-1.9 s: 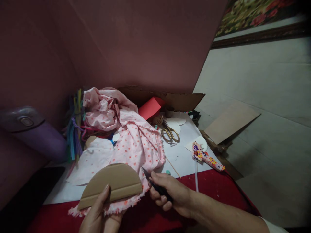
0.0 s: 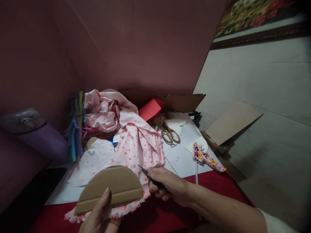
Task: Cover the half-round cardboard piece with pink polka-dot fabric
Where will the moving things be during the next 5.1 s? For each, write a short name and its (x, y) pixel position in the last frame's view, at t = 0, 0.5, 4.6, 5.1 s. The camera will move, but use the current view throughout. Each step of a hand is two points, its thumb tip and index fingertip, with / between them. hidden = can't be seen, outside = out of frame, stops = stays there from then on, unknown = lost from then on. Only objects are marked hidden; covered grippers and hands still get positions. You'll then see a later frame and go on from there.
dark blue thread snips: (152, 179) (152, 178) (135, 166) (131, 163)
right hand: (146, 169)/(152, 181) (147, 168)/(150, 184) (130, 162)/(140, 171) (126, 158)/(140, 167)

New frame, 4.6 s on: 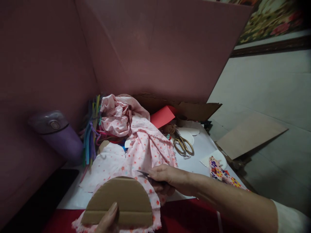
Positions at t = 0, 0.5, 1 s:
dark blue thread snips: (151, 178) (147, 174) (159, 180)
right hand: (146, 173)/(155, 184) (143, 168)/(155, 180) (146, 201)/(159, 191)

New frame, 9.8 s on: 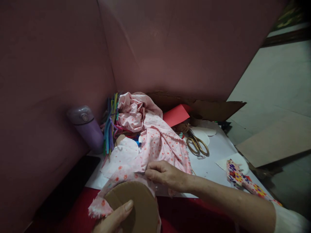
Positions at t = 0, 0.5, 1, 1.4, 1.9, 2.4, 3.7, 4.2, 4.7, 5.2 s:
half-round cardboard piece: hidden (138, 209) (139, 211) (140, 212) (142, 215) (142, 216) (143, 222) stops
pink polka-dot fabric piece: hidden (122, 179) (122, 182) (121, 185) (121, 189) (121, 191) (119, 200) (118, 202) (119, 203) (118, 206)
dark blue thread snips: (145, 173) (147, 173) (147, 175) (146, 177) (147, 179) (147, 180) (145, 185) (145, 185) (146, 183) (144, 186)
right hand: (144, 174)/(151, 181) (143, 179)/(150, 182) (145, 180)/(151, 182) (143, 183)/(147, 181) (144, 185)/(147, 181) (145, 186)/(150, 183) (144, 192)/(151, 185) (144, 191)/(154, 188) (144, 192)/(152, 184) (143, 194)/(152, 186)

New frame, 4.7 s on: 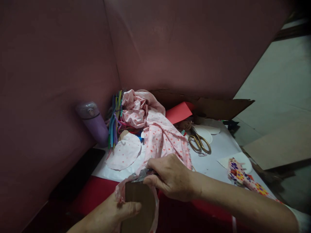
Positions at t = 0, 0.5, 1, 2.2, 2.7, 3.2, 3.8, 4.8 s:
half-round cardboard piece: (142, 206) (141, 207) (143, 208) (145, 211) (146, 212) (147, 214) stops
pink polka-dot fabric piece: (121, 188) (120, 190) (122, 191) (126, 191) (125, 193) (126, 195) stops
dark blue thread snips: (145, 173) (143, 175) (142, 176) (141, 177) (142, 179) (142, 180) stops
left hand: (144, 203)/(150, 179) (142, 206)/(148, 181) (144, 206)/(150, 182) (147, 213)/(155, 198) (148, 216)/(158, 197) (146, 220)/(159, 198) (146, 222)/(160, 203) (147, 227)/(162, 208)
right hand: (143, 180)/(151, 175) (142, 181)/(151, 176) (140, 181)/(151, 178) (139, 184)/(149, 178) (142, 186)/(151, 180) (142, 188)/(151, 181) (142, 187)/(150, 182) (146, 190)/(153, 181)

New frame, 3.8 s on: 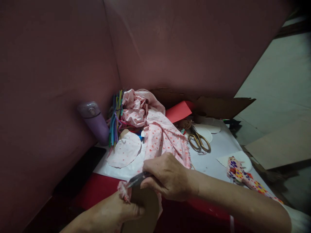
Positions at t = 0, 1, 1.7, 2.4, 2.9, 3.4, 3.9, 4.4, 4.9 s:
half-round cardboard piece: (146, 209) (146, 209) (143, 195) (144, 184) (144, 184) (145, 187) (153, 185) (161, 174) (156, 184)
pink polka-dot fabric piece: (124, 191) (127, 191) (160, 197) (163, 187) (162, 198) (164, 188) (168, 197) (158, 200) (151, 210)
dark blue thread snips: (140, 177) (143, 177) (170, 155) (174, 159) (167, 173) (174, 160) (164, 164) (186, 153) (186, 182)
left hand: (144, 216)/(158, 199) (145, 220)/(159, 203) (142, 182)/(148, 169) (143, 169)/(146, 164) (145, 169)/(149, 165) (146, 174)/(150, 167) (157, 179)/(164, 164) (123, 165)/(144, 166) (126, 177)/(136, 165)
right hand: (140, 183)/(149, 179) (145, 186)/(152, 178) (160, 158)/(164, 163) (164, 162)/(167, 172) (164, 180)/(161, 177) (164, 164)/(163, 165) (158, 170)/(162, 172) (173, 158)/(177, 163) (170, 178)/(173, 178)

